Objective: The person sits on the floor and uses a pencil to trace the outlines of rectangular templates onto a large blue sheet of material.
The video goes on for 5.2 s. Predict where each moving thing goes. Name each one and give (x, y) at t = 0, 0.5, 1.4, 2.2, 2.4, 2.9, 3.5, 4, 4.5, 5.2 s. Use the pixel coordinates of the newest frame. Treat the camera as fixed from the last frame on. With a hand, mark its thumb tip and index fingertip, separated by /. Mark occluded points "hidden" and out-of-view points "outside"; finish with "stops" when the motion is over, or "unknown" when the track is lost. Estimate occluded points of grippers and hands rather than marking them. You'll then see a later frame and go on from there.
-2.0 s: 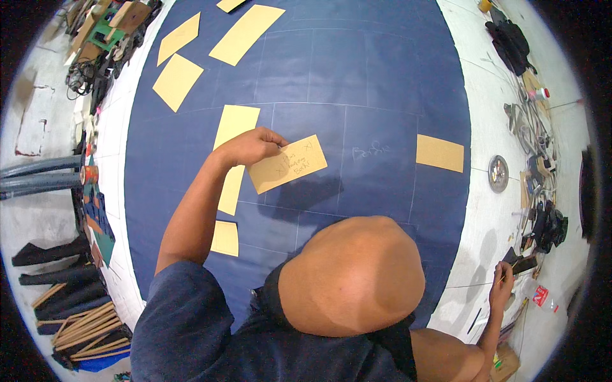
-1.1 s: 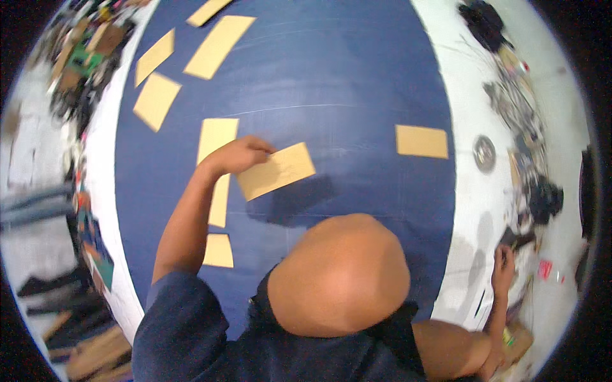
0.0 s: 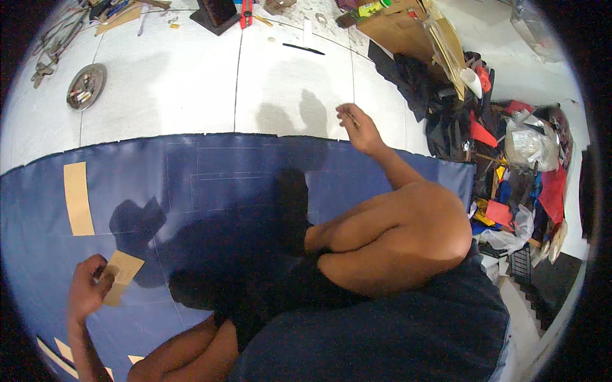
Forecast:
tan card template with handwriting: (121, 277) (136, 196) (139, 240) (113, 243) (115, 242) (111, 248) (110, 244) (115, 242) stops
thin yellow pencil: (352, 118) (356, 156) (294, 155) (282, 173) (283, 176) (294, 159) (313, 161) stops
left hand: (108, 273)/(104, 275) (131, 189)/(128, 190) (136, 239)/(134, 232) (109, 243)/(108, 238) (110, 241)/(109, 237) (106, 247)/(105, 246) (104, 240)/(101, 240) (109, 239)/(105, 239) stops
right hand: (342, 115)/(338, 111) (347, 152)/(345, 150) (288, 160)/(283, 153) (277, 183)/(274, 176) (278, 186)/(275, 178) (288, 160)/(280, 154) (304, 159)/(301, 155) (298, 162)/(299, 159) stops

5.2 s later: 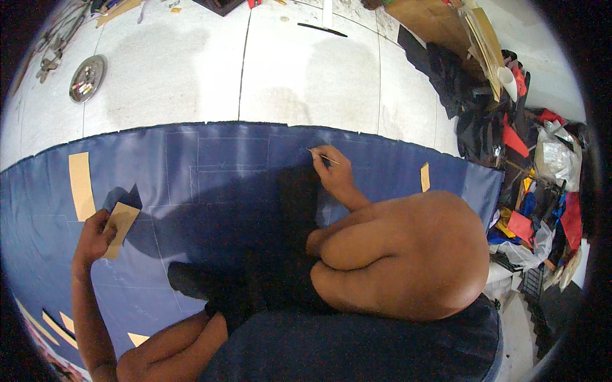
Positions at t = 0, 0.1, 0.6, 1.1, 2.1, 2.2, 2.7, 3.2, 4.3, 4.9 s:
tan card template with handwriting: (120, 230) (120, 231) (119, 231) (116, 228) (116, 229) (115, 228) (117, 245) (115, 252) stops
thin yellow pencil: (323, 157) (323, 157) (329, 157) (355, 160) (366, 159) (363, 155) (256, 155) (252, 148) (259, 158) (242, 186)
left hand: (112, 229)/(108, 227) (112, 229)/(109, 226) (110, 230)/(107, 225) (107, 227)/(106, 224) (110, 228)/(107, 223) (105, 228)/(102, 224) (111, 247)/(106, 244) (110, 256)/(105, 252) stops
right hand: (315, 156)/(315, 153) (314, 158)/(315, 154) (318, 157)/(320, 153) (347, 158)/(349, 156) (355, 154)/(356, 153) (348, 149)/(349, 148) (247, 161)/(245, 156) (243, 154)/(241, 149) (249, 165)/(250, 159) (239, 193)/(236, 187)

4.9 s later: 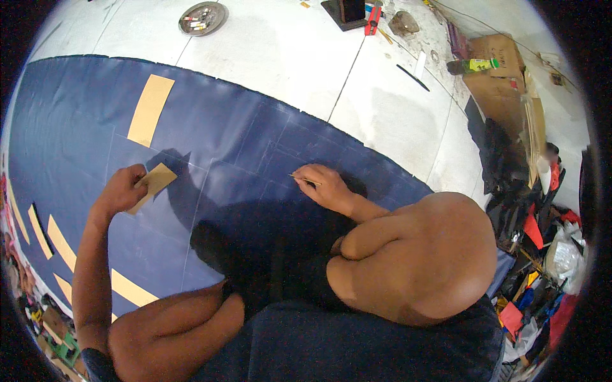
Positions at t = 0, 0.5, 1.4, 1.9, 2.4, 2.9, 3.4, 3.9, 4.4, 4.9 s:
tan card template with handwriting: (151, 187) (153, 186) (150, 187) (160, 185) (160, 189) (157, 190) (156, 190) (162, 184) (169, 162) (199, 171)
thin yellow pencil: (304, 180) (311, 177) (314, 178) (269, 143) (270, 142) (276, 136) (283, 132) (321, 165) (333, 189) (333, 189)
left hand: (143, 187)/(141, 181) (145, 186)/(143, 180) (142, 188)/(140, 182) (152, 187)/(150, 180) (152, 192)/(151, 183) (149, 194)/(149, 184) (148, 193)/(147, 184) (153, 180)/(153, 184) (156, 160)/(161, 163) (189, 170)/(190, 172)
right hand: (298, 184)/(298, 178) (302, 182)/(302, 177) (306, 179)/(309, 175) (264, 149)/(263, 144) (265, 147)/(269, 142) (269, 140)/(274, 137) (276, 136)/(279, 132) (312, 163)/(307, 158) (324, 192)/(323, 188) (324, 191)/(323, 187)

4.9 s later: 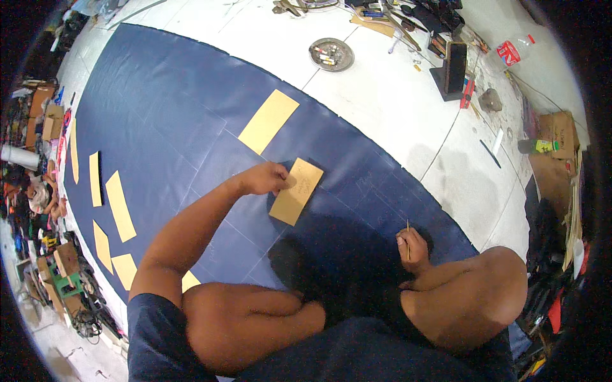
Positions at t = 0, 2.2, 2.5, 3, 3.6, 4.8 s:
tan card template with handwriting: (296, 191) (343, 165) (344, 165) (344, 165) (345, 166) hidden
thin yellow pencil: (407, 240) (405, 240) (406, 240) (405, 240) (406, 240) (393, 234)
left hand: (288, 187)/(287, 188) (317, 183)/(336, 162) (318, 183)/(336, 162) (319, 181)/(338, 161) (324, 181)/(308, 164) (213, 251)/(211, 233)

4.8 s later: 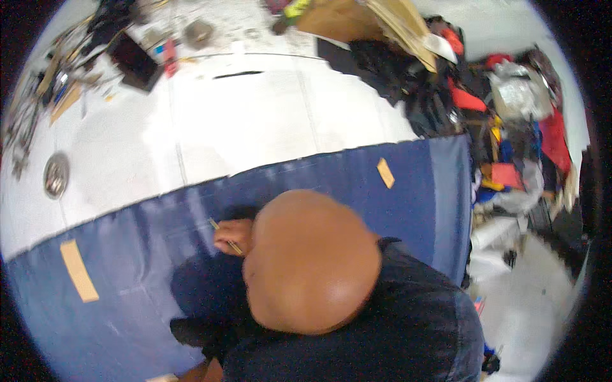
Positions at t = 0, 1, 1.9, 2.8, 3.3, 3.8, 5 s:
thin yellow pencil: (226, 237) hidden hidden (259, 225) (306, 203) (356, 179) hidden
long rectangular tan card template: (78, 270) (78, 270) (78, 270) (81, 267) (85, 271) (83, 274) (127, 278)
square tan card template: (385, 173) hidden (306, 190) (272, 199) (312, 173) (332, 174) (321, 158)
small tan card template: hidden hidden (218, 241) (110, 312) (274, 200) (290, 190) (282, 208)
left hand: (170, 366)/(155, 358) (110, 333)/(105, 328) (108, 318)/(98, 311) (100, 284)/(82, 287) (100, 287)/(85, 286) (92, 294)/(86, 295) (133, 300)/(130, 293)
right hand: (228, 237)/(229, 232) (379, 167)/(382, 160) (308, 304)/(270, 291) (276, 264)/(269, 247) (367, 171)/(375, 167) (355, 165)/(364, 168) (329, 165)/(337, 160)

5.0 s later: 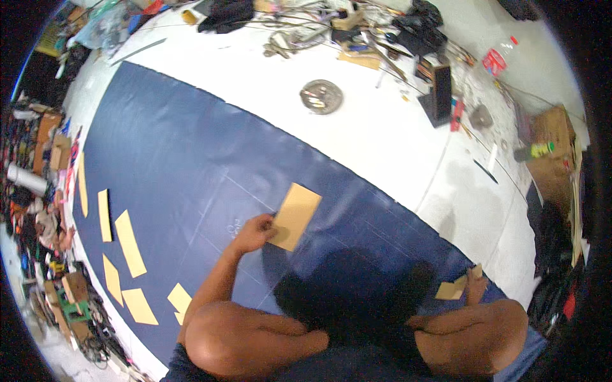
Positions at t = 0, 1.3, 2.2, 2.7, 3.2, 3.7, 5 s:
thin yellow pencil: hidden (377, 181) (376, 196) (393, 183) (261, 185) (214, 118) (197, 110)
square tan card template: (475, 272) (348, 206) (335, 206) (251, 183) (242, 165) (203, 111) (186, 104)
left hand: (278, 232)/(278, 225) (343, 219)/(347, 193) (335, 207)/(337, 195) (247, 188)/(239, 182) (239, 171)/(229, 174) (208, 180)/(194, 180) (217, 187)/(202, 186)
right hand: (476, 282)/(483, 283) (351, 205)/(369, 185) (362, 206)/(374, 191) (380, 193)/(387, 183) (259, 196)/(250, 180) (210, 128)/(206, 119) (192, 114)/(191, 110)

